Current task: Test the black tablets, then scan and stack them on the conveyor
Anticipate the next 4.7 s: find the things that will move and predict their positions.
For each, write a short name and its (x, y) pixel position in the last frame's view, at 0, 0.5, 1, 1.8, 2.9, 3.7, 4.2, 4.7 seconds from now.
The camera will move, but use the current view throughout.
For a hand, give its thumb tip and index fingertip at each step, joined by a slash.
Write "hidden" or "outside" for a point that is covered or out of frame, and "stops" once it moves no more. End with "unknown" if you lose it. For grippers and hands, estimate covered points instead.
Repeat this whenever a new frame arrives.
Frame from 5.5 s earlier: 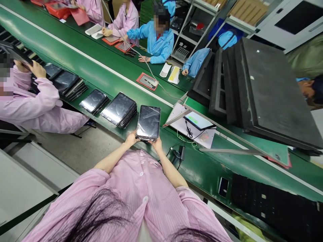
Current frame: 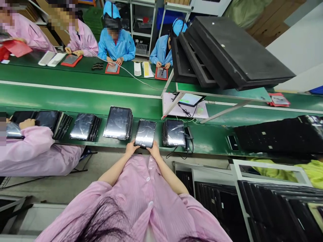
small stack of black tablets: (145, 134) (145, 132) (145, 131) (145, 132) (146, 130) (146, 129) stops

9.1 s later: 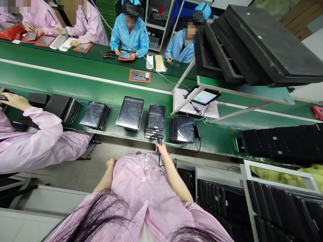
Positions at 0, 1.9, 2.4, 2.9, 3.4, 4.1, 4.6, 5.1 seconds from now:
black handheld barcode scanner: (159, 139) hidden (197, 134) stops
left hand: (115, 160)/(118, 161) (152, 126)/(146, 125) (152, 128)/(147, 123) (150, 131)/(148, 126) (150, 132)/(147, 125) (149, 134)/(147, 129) (150, 135)/(147, 127) (150, 137)/(147, 129)

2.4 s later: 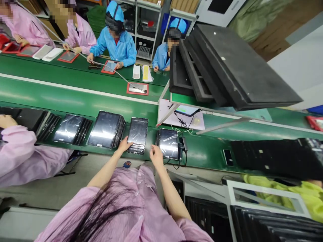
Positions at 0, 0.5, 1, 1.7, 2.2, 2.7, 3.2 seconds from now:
left hand: (132, 142)/(128, 136) (131, 145)/(129, 140) (131, 146)/(129, 138) (130, 148)/(129, 142) (132, 149)/(129, 140) (131, 151)/(130, 142) (129, 151)/(128, 145)
right hand: (153, 150)/(153, 145) (141, 148)/(145, 140) (141, 147)/(145, 139) (142, 150)/(146, 143) (141, 150)/(145, 142) (140, 152)/(144, 145) (142, 155)/(144, 150)

